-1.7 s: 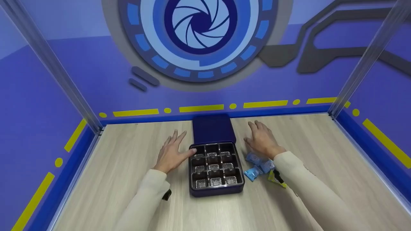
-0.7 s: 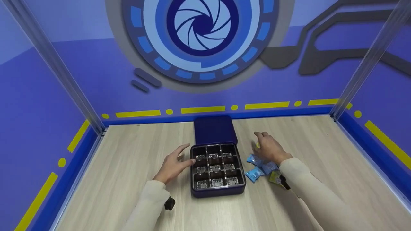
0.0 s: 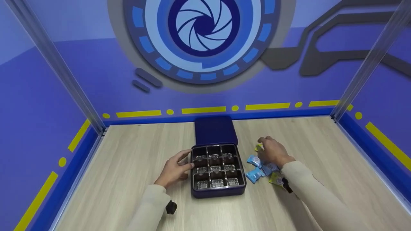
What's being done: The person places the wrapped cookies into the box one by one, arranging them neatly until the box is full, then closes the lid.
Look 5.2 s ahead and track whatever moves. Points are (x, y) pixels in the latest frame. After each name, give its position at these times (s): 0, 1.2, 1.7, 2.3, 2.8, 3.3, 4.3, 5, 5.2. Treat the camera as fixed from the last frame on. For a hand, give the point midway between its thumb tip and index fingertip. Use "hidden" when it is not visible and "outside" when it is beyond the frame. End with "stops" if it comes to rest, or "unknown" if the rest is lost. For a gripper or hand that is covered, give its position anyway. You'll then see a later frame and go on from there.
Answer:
yellow wrapped cookie: (259, 148) (260, 149) (259, 147) (258, 146) (257, 146) (255, 146) (248, 145) (241, 147) (239, 147)
right hand: (261, 149) (262, 151) (263, 149) (262, 149) (259, 149) (256, 149) (249, 148) (242, 149) (241, 149)

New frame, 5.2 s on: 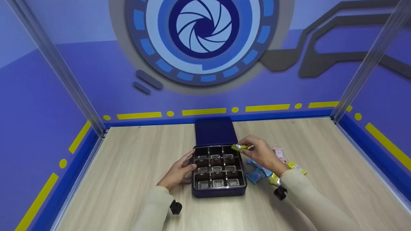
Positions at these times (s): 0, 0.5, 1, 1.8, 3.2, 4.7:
yellow wrapped cookie: (240, 148) (234, 150) (228, 154) (221, 158) (208, 169) (202, 179)
right hand: (241, 150) (236, 153) (229, 157) (223, 161) (211, 172) (205, 181)

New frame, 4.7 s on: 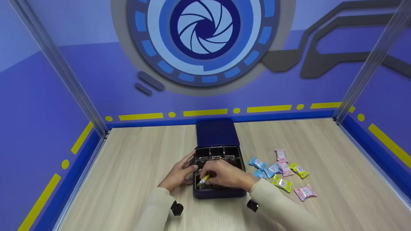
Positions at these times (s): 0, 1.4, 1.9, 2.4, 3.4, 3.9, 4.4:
right hand: (206, 183) (205, 185) (205, 184) (206, 181) (215, 170) (224, 162) (232, 158)

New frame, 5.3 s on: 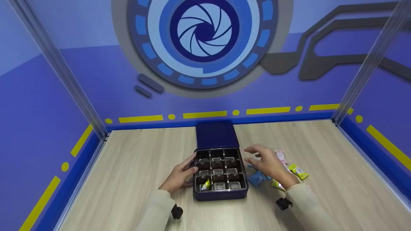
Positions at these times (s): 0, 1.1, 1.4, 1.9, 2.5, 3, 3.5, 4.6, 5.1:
blue wrapped cookie: (254, 165) (254, 165) (254, 165) (256, 165) (256, 166) (256, 165) (256, 163) (254, 157) (252, 156)
right hand: (247, 157) (256, 160) (257, 163) (257, 167) (258, 168) (258, 166) (259, 165) (256, 160) (253, 158)

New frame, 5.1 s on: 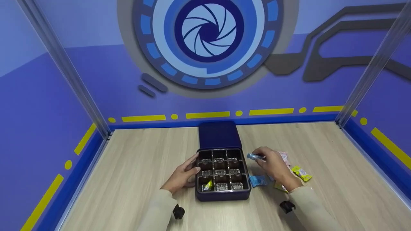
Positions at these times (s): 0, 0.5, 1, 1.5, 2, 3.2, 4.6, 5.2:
blue wrapped cookie: (255, 157) (253, 157) (248, 155) (241, 155) (233, 156) (221, 159) (211, 164) (209, 168)
right hand: (256, 159) (254, 160) (250, 157) (243, 157) (236, 158) (222, 161) (212, 165) (210, 169)

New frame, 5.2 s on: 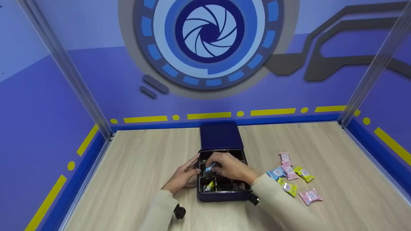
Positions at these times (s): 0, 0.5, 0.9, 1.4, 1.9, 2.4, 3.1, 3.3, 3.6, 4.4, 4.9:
right hand: (211, 170) (210, 172) (210, 172) (211, 173) (211, 172) (212, 171) (219, 169) (221, 169) (225, 169) (236, 168) (246, 166)

